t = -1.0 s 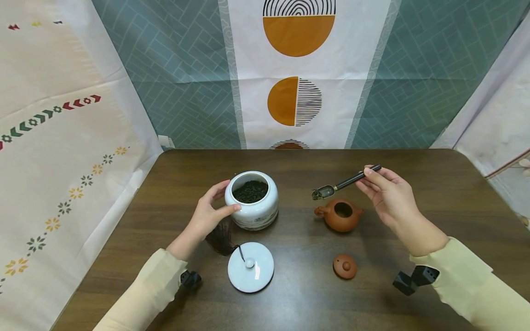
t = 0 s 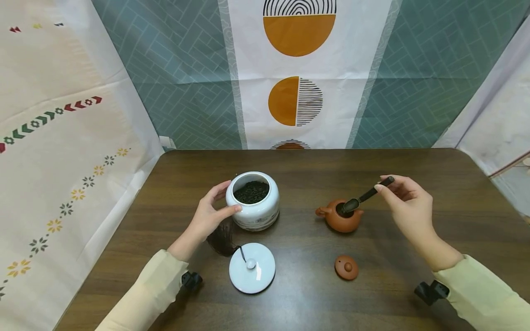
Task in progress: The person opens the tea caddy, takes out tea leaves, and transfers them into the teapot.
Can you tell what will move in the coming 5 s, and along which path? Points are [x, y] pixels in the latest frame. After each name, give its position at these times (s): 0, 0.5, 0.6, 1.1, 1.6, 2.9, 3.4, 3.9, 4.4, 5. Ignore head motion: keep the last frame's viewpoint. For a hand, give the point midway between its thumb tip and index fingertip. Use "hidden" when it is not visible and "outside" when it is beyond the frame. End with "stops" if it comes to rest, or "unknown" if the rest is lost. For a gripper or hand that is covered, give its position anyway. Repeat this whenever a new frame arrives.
dark-handled metal tea scoop: [367, 195] [376, 187] [377, 186] [373, 171] [342, 153] [264, 175] [263, 174] [263, 180] [267, 178] [270, 177]
right hand: [377, 183] [389, 174] [392, 173] [391, 159] [361, 139] [264, 164] [256, 173] [259, 171] [269, 163] [272, 162]

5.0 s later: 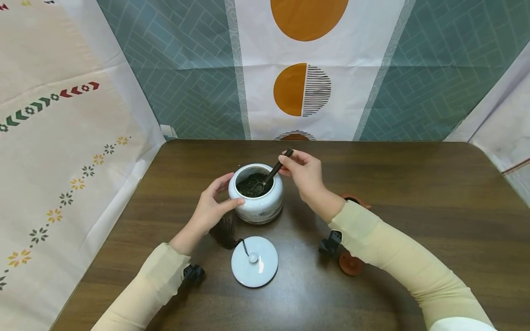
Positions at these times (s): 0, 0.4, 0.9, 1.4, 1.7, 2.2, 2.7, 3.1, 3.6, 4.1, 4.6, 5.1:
dark-handled metal tea scoop: [274, 171] [276, 169] [279, 166] [287, 161] [297, 158] [320, 157] [345, 167] [367, 181] [382, 191] [380, 190] [374, 190] [372, 193]
right hand: [277, 155] [283, 152] [288, 149] [301, 145] [313, 142] [336, 141] [364, 153] [386, 167] [399, 177] [394, 175] [382, 175] [375, 181]

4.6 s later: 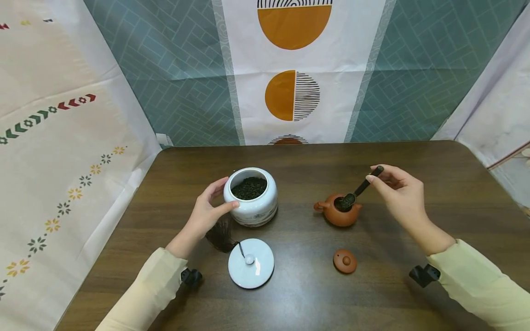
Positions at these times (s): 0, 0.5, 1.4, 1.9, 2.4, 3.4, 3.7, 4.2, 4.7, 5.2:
dark-handled metal tea scoop: [362, 188] [357, 191] [391, 189] [391, 213] [386, 217] [379, 224] stops
right hand: [369, 173] [362, 179] [412, 171] [411, 197] unknown

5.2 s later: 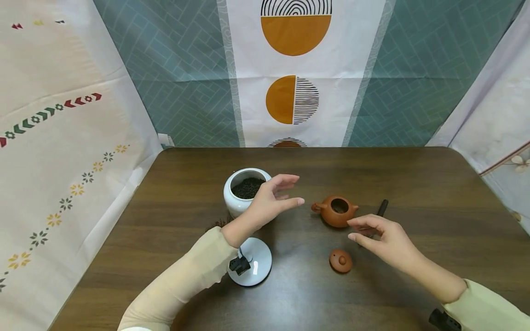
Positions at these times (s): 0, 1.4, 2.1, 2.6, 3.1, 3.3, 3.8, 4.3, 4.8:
small brown clay teapot lid: [340, 261] [340, 260] [340, 259] [347, 240] [346, 216] [343, 210] [338, 203] stops
left hand: [298, 190] [327, 205] stops
right hand: [347, 231] [336, 260] [337, 260] [345, 242] [345, 217] [342, 211] [337, 202] stops

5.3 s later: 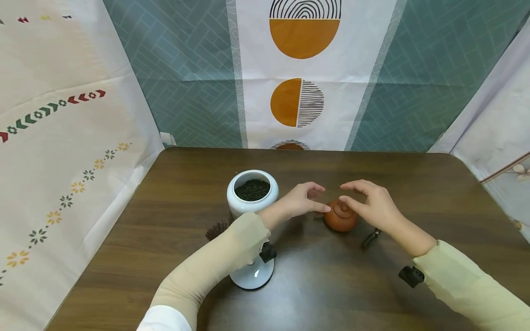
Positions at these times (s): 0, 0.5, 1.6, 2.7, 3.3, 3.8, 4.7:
white ceramic tea caddy lid with tassel: [253, 268] [253, 268] [253, 268] [254, 264] [251, 261] [243, 255] [225, 232]
left hand: [326, 201] [302, 206] [250, 244] [253, 263] [251, 260] [243, 253] [223, 231]
right hand: [339, 194] [328, 179] [287, 186] [267, 192] unknown

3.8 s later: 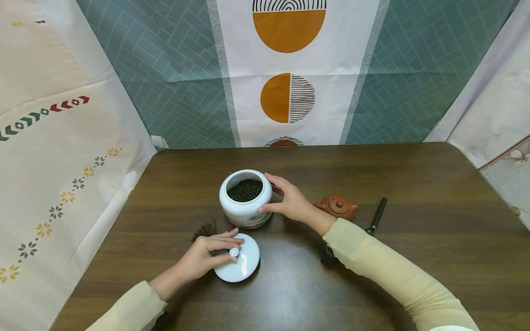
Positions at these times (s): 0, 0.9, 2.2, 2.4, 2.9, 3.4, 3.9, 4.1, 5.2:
white ceramic tea caddy lid with tassel: [236, 257] [215, 236] [225, 184] [233, 180] [242, 182] stops
left hand: [236, 255] [213, 234] [223, 178] [232, 175] [242, 177] stops

